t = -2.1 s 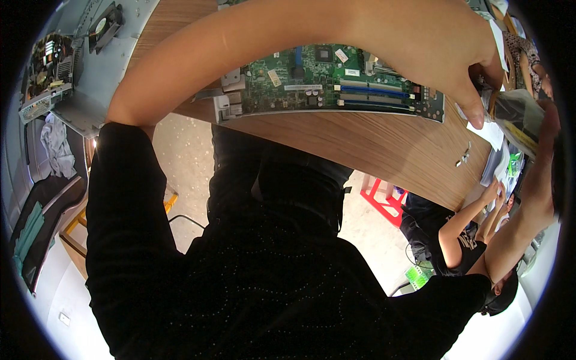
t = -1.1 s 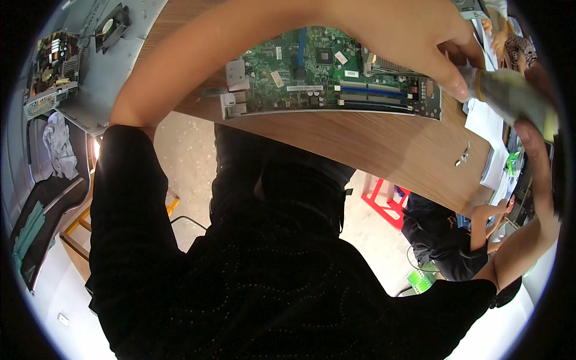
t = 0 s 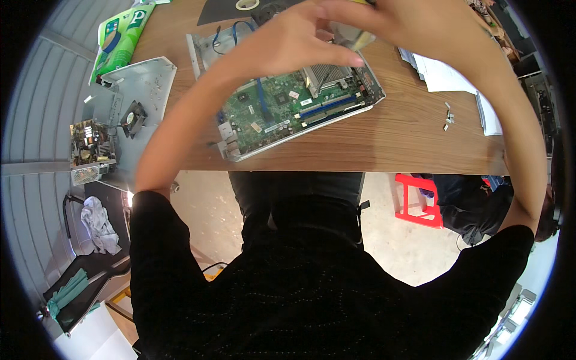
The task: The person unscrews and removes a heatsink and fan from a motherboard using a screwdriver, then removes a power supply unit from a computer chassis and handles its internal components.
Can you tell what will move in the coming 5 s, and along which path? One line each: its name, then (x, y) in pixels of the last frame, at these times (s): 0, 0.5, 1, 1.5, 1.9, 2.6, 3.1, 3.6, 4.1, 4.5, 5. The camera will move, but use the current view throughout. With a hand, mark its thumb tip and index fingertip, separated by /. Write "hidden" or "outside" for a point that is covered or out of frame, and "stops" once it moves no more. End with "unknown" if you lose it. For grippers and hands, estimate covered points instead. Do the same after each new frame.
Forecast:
yellow and black screwdriver wrapped in plastic: (349, 32) (347, 18) (349, 32) (354, 41) (351, 52) (370, 58) (371, 42) (361, 53) (372, 45) (375, 43) (368, 48)
left hand: (350, 55)/(358, 30) (348, 56)/(343, 31) (344, 67)/(339, 43) (348, 74)/(347, 53) (348, 74)/(350, 54) (352, 79)/(361, 62) (344, 80)/(349, 75) (340, 85)/(348, 81) (342, 85)/(346, 81) (344, 80)/(350, 77) (346, 82)/(350, 81)
right hand: (364, 34)/(359, 7) (349, 17)/outside (360, 29)/(362, 4) (365, 39)/outside (378, 56)/(350, 18) (387, 69)/(358, 29) (365, 42)/(367, 7) (403, 72)/(367, 33) (389, 42)/(377, 9) (389, 30)/(389, 5) (376, 51)/(369, 16)

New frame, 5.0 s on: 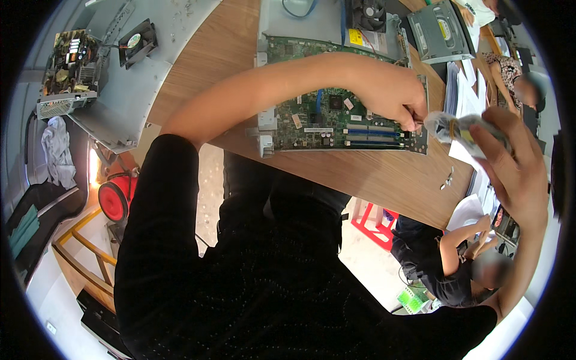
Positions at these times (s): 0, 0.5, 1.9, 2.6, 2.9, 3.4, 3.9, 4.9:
yellow and black screwdriver wrapped in plastic: (457, 131) (464, 133) (481, 123) (460, 100) (464, 79) (476, 88) (463, 80) (437, 71)
left hand: (412, 133)/(410, 128) (412, 132)/(411, 128) (410, 60)/(412, 57) (368, 66)/(378, 69) (363, 71)/(370, 74) (364, 73)/(365, 73) (354, 69)/(366, 73) (404, 87)/(415, 58)
right hand: (471, 156)/(488, 126) (475, 152)/(484, 115) (511, 105)/(515, 111) (477, 98)/(487, 89) (456, 87)/(472, 64) (455, 76)/(461, 67) (435, 65)/(443, 64) (401, 70)/(422, 55)

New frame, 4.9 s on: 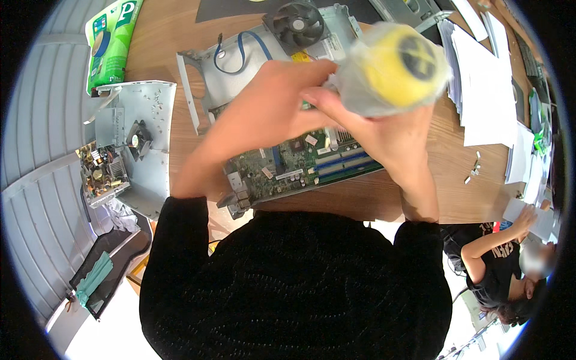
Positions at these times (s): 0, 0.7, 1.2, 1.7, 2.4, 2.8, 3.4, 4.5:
yellow and black screwdriver wrapped in plastic: (378, 76) (343, 60) (333, 53) (338, 46) (317, 44) (321, 52) (326, 58) (404, 71)
left hand: (337, 120)/(345, 73) (330, 100)/(342, 86) (337, 96)/(332, 70) (329, 99)/(332, 71) (332, 98)/(333, 74) (333, 101)/(332, 80) (322, 103)/(324, 86) (356, 102)/(363, 90)
right hand: (318, 110)/(340, 73) (331, 143)/(342, 5) (345, 116)/outside (340, 133)/outside (341, 104)/outside (340, 105)/outside (325, 128)/outside (438, 101)/outside

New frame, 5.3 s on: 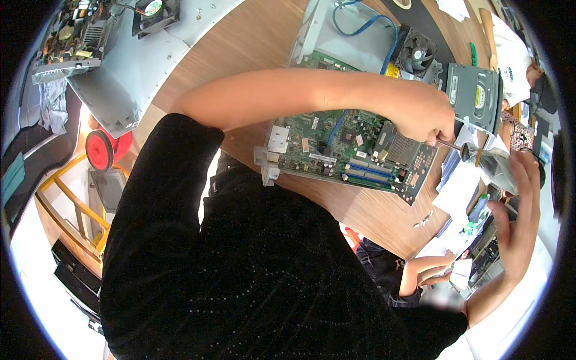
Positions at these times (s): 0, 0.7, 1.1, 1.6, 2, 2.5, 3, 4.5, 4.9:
yellow and black screwdriver wrapped in plastic: (484, 162) (484, 169) (479, 171) (476, 177) (480, 166) (481, 167) (480, 165) (450, 132) (457, 123)
left hand: (429, 143)/(432, 144) (427, 148)/(428, 145) (423, 149)/(426, 146) (419, 148)/(423, 147) (416, 139)/(420, 140) (419, 144)/(421, 142) (417, 144)/(417, 139) (407, 125)/(405, 118) (402, 125)/(402, 114)
right hand: (505, 188)/(514, 161) (505, 196)/(517, 169) (489, 206)/(505, 172) (482, 208)/(506, 176) (491, 189)/(509, 164) (487, 187)/(505, 156) (494, 182)/(510, 159) (492, 164)/(507, 148) (485, 152)/(500, 144)

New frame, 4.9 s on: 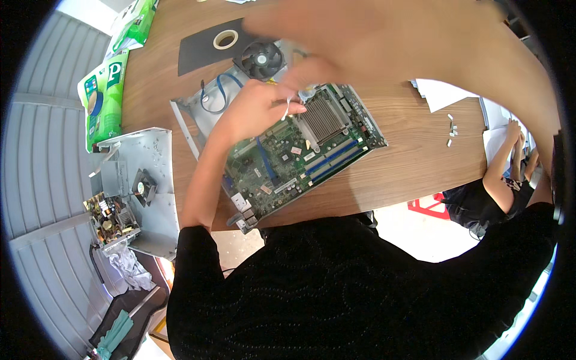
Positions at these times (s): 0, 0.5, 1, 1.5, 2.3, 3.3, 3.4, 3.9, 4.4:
yellow and black screwdriver wrapped in plastic: (300, 65) (293, 81) (303, 94) (301, 72) (276, 76) (340, 56) (339, 56) (338, 56) (352, 51)
left hand: (301, 111)/(298, 103) (299, 111)/(298, 107) (304, 111)/(303, 104) (304, 107)/(291, 101) (293, 97)/(290, 92) (333, 89)/(330, 84) (333, 88)/(330, 82) (329, 91)/(328, 86) (342, 88)/(343, 82)
right hand: (294, 61)/(303, 30) (286, 65)/(296, 37) (276, 65)/(288, 40) (259, 74)/(267, 48) (251, 54)/(254, 28) (345, 38)/(362, 19) (346, 37)/(364, 18) (371, 78)/(378, 35) (388, 68)/(376, 27)

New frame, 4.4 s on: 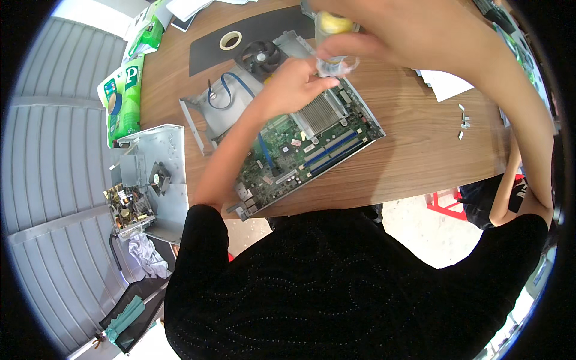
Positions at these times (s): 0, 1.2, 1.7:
yellow and black screwdriver wrapped in plastic: (335, 40) (335, 46) (324, 33)
left hand: (336, 80)/(339, 74) (336, 79)/(335, 71) (328, 79)/(327, 72)
right hand: (358, 50)/(344, 12) (332, 34)/(364, 18) (336, 42)/(364, 17)

